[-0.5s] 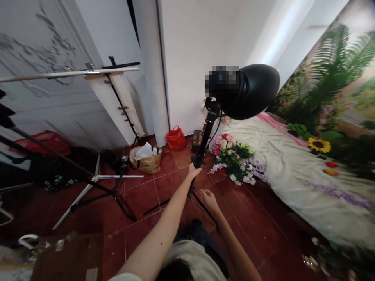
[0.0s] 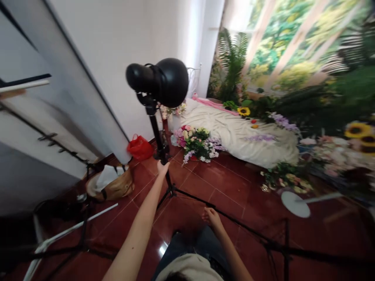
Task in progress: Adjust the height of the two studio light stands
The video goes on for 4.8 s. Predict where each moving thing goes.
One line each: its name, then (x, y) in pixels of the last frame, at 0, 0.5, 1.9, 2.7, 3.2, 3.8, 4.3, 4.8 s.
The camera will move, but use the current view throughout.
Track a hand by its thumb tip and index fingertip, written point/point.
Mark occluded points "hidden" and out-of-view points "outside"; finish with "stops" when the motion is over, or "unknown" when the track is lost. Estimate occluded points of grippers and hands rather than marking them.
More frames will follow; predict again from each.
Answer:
black light stand with dome lamp: (162, 152) outside stops
black light stand with ZHEYU LED light: (311, 254) (311, 254) outside outside hidden outside outside outside
left hand: (169, 163)/(166, 160) (215, 182)/(214, 180) outside outside outside outside outside outside
right hand: (203, 207)/(206, 211) (261, 223)/(258, 226) outside outside unknown

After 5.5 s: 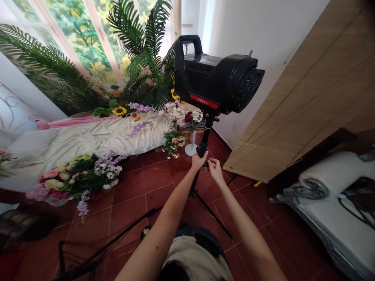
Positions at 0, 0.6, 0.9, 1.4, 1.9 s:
right hand: (209, 161)/(211, 160) (207, 165)/(210, 166) (208, 160)/(207, 167) (208, 161)/(212, 168) (210, 163)/(217, 165)

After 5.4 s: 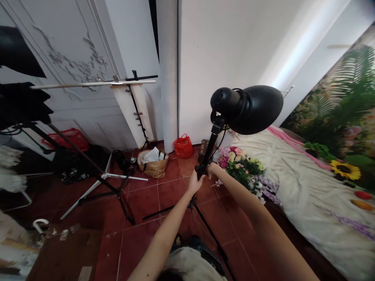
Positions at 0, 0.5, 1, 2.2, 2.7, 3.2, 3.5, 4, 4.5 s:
black light stand with dome lamp: (203, 167) (203, 167) (202, 169) (201, 170) (202, 168) (203, 165) (206, 158) (215, 134) (213, 133)
left hand: (204, 175)/(202, 169) (204, 175)/(202, 169) (204, 178)/(201, 169) (204, 176)/(201, 170) (203, 178)/(201, 171) (203, 178)/(201, 168) (203, 176)/(203, 169) (209, 169)/(207, 172) (208, 169)/(206, 172)

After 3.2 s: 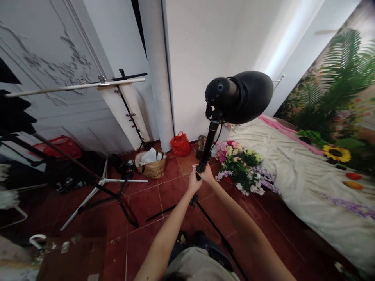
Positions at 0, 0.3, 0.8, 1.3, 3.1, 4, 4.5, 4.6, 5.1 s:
black light stand with dome lamp: (202, 165) (204, 158) (211, 133) stops
left hand: (203, 178)/(199, 167) (203, 175)/(201, 168) (208, 168)/(206, 171) stops
right hand: (196, 170)/(195, 167) (196, 163)/(197, 162) (199, 137)/(202, 143) (213, 164)/(212, 158) (204, 167)/(205, 170) (209, 172)/(206, 171) (203, 162)/(206, 164) (207, 173)/(208, 170) (208, 171)/(207, 172)

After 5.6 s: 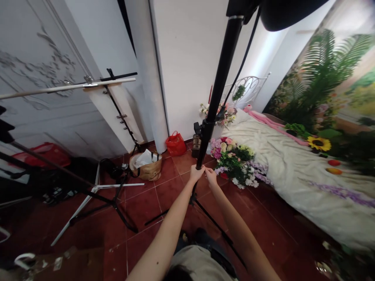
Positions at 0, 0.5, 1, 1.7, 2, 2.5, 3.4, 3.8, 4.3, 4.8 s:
black light stand with dome lamp: (206, 130) (208, 131) (208, 123) outside stops
left hand: (205, 168)/(203, 170) (202, 166)/(201, 163) (207, 175)/(200, 167) outside unknown
right hand: (204, 166)/(204, 169) (210, 213)/(208, 212) outside unknown

